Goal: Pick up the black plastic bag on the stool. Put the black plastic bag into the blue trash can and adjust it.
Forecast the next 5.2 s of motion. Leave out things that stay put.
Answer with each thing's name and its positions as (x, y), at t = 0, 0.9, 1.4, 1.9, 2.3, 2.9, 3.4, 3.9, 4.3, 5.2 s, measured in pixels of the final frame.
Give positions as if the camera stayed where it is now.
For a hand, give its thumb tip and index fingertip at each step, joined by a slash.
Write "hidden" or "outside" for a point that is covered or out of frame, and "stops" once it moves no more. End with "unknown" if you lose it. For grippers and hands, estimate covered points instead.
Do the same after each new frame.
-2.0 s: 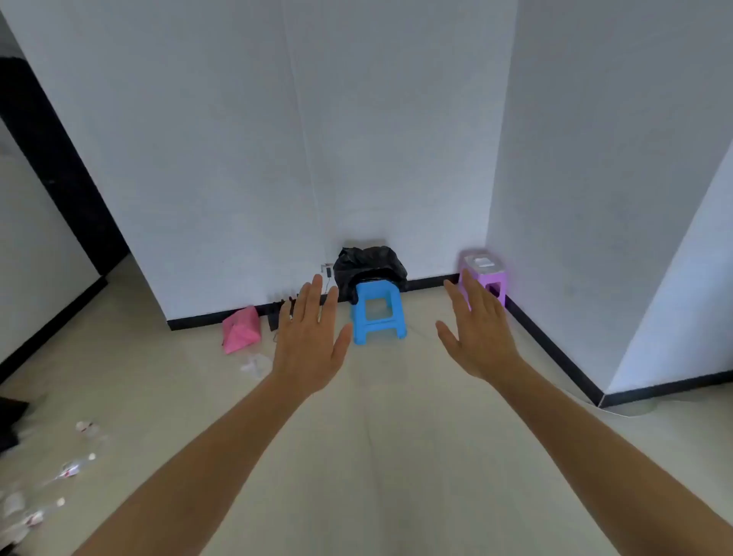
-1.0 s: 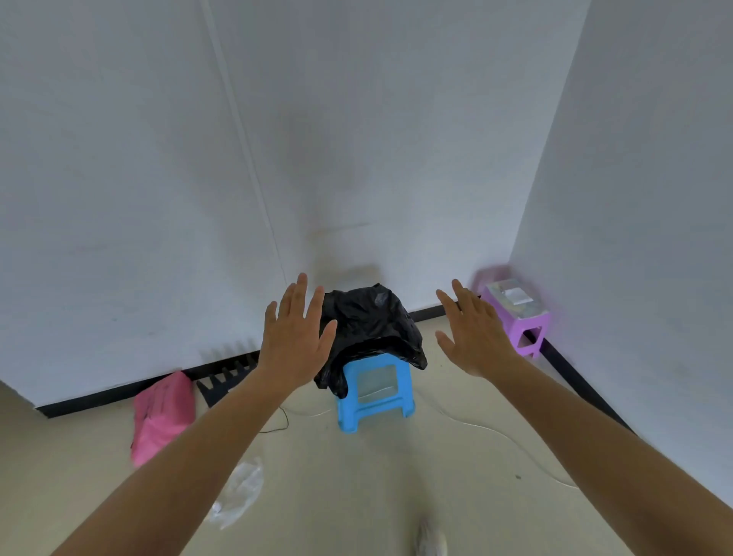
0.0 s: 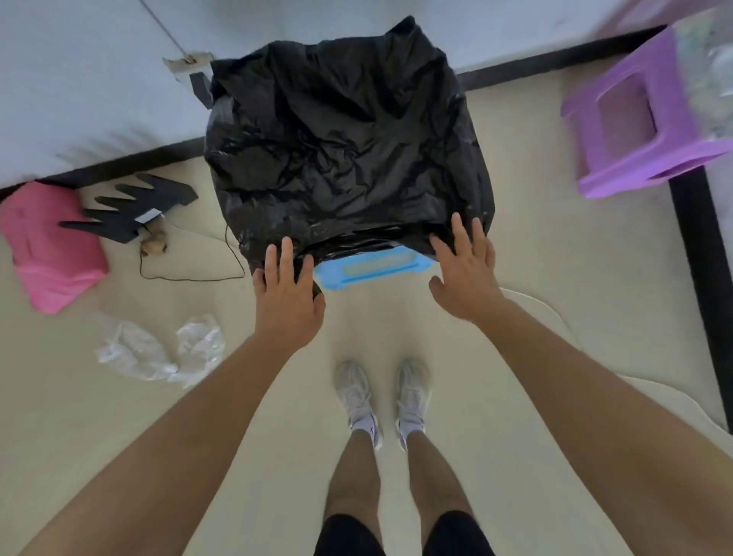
black plastic bag: (347, 149) (630, 204) outside hidden hidden hidden hidden hidden outside outside
left hand: (316, 297)/(305, 261) (466, 275)/(493, 251) unknown

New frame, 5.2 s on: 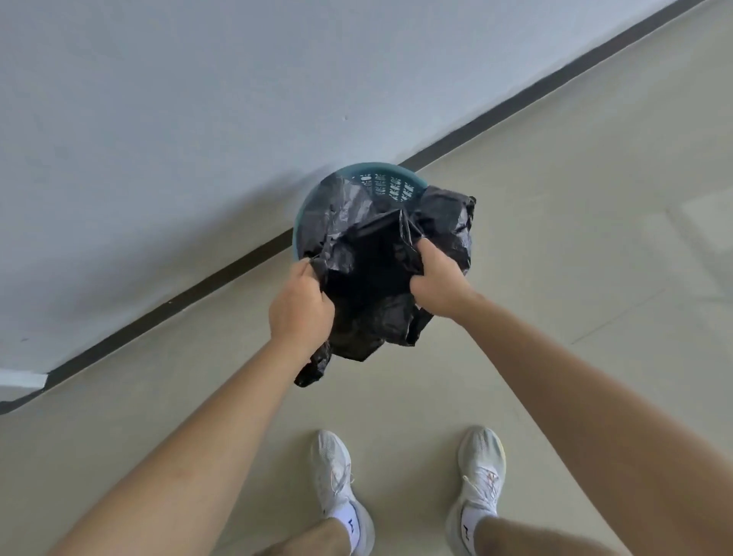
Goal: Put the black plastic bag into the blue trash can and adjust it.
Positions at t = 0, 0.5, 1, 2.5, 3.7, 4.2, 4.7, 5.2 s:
black plastic bag: (378, 275) (373, 248) (370, 259) (387, 245) (381, 292) (381, 262) (385, 259) (400, 279)
left hand: (312, 285)/(320, 269) (344, 273)/(345, 273) (323, 254)/(330, 237) (316, 206)/(315, 218) (341, 241)/(342, 237) (305, 206)/(305, 216) (325, 242)/(333, 250) (352, 270)/(332, 255)
right hand: (423, 278)/(412, 264) (387, 272)/(382, 266) (393, 244)/(399, 230) (454, 180)/(459, 187) (383, 262)/(379, 251) (407, 221)/(427, 201) (423, 190)/(432, 196) (445, 193)/(455, 215)

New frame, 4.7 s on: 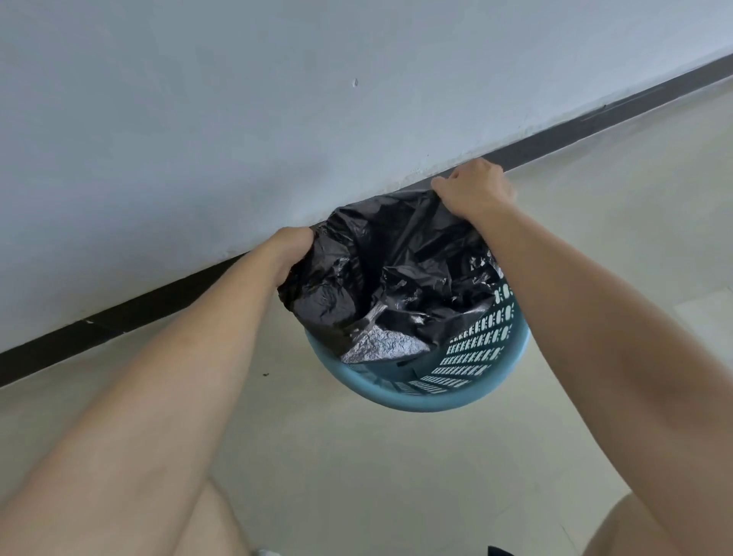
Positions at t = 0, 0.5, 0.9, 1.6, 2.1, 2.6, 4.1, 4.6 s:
black plastic bag: (389, 273) (417, 297) (431, 261) (426, 246) (436, 245) (423, 262) (407, 257) (401, 256)
left hand: (313, 243)/(321, 254) (345, 270)/(320, 253) (327, 244)/(318, 235) (314, 308)/(325, 299) (325, 257)/(285, 246) (367, 292)/(331, 291) (258, 285)/(271, 290) (314, 256)/(296, 197)
right hand: (443, 184)/(453, 198) (472, 188)/(481, 222) (506, 263)/(511, 266) (505, 289)/(489, 298) (508, 296)/(498, 299) (479, 287)/(492, 262) (519, 305)/(513, 295) (480, 238)/(482, 229)

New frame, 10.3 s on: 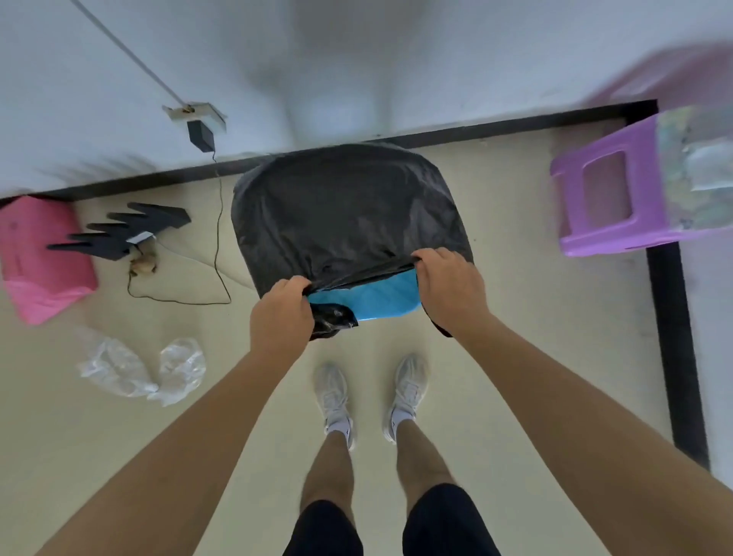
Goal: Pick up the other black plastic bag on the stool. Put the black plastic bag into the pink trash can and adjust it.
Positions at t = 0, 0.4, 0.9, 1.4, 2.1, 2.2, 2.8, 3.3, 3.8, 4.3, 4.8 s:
black plastic bag: (349, 218) (431, 240) outside hidden hidden hidden hidden hidden hidden hidden hidden
left hand: (301, 295)/(304, 289) (360, 285)/(389, 278) unknown
right hand: (423, 261)/(417, 253) (589, 308)/(579, 304) unknown

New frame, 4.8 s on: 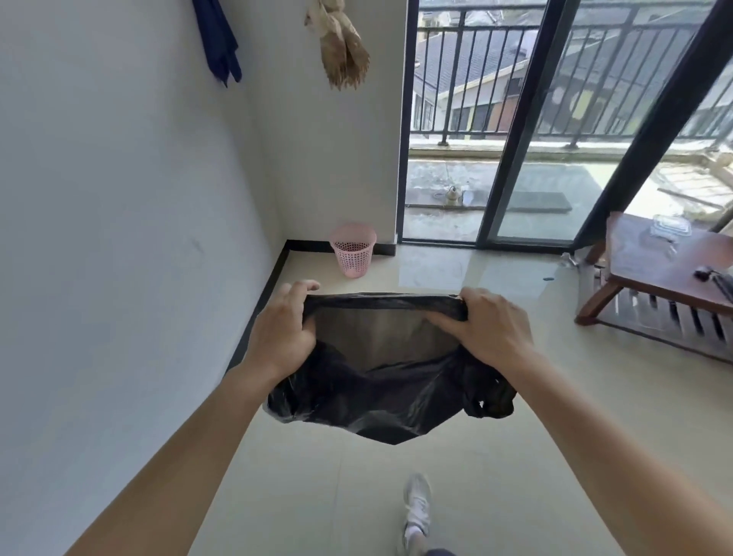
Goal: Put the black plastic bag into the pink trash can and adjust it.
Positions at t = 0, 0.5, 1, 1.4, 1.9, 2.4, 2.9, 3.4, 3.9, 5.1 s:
black plastic bag: (384, 365) (369, 204) (344, 154) (342, 157) (353, 235) (355, 250) (367, 260) (363, 264) (362, 252) (362, 249)
left hand: (310, 315)/(317, 285) (321, 177)/(321, 177) (325, 139)/(325, 145) (335, 171)/(331, 168) (339, 235)/(342, 233) (341, 250)/(344, 250) (357, 257)/(358, 256) (348, 249)/(350, 251) (347, 234)/(343, 238) (341, 246)/(341, 240)
right hand: (426, 313)/(466, 316) (406, 184)/(409, 176) (366, 137)/(368, 142) (360, 174)/(363, 167) (372, 232)/(371, 233) (374, 250)/(376, 247) (380, 247)/(381, 245) (366, 259)/(372, 262) (379, 232)/(384, 236) (383, 247)/(381, 243)

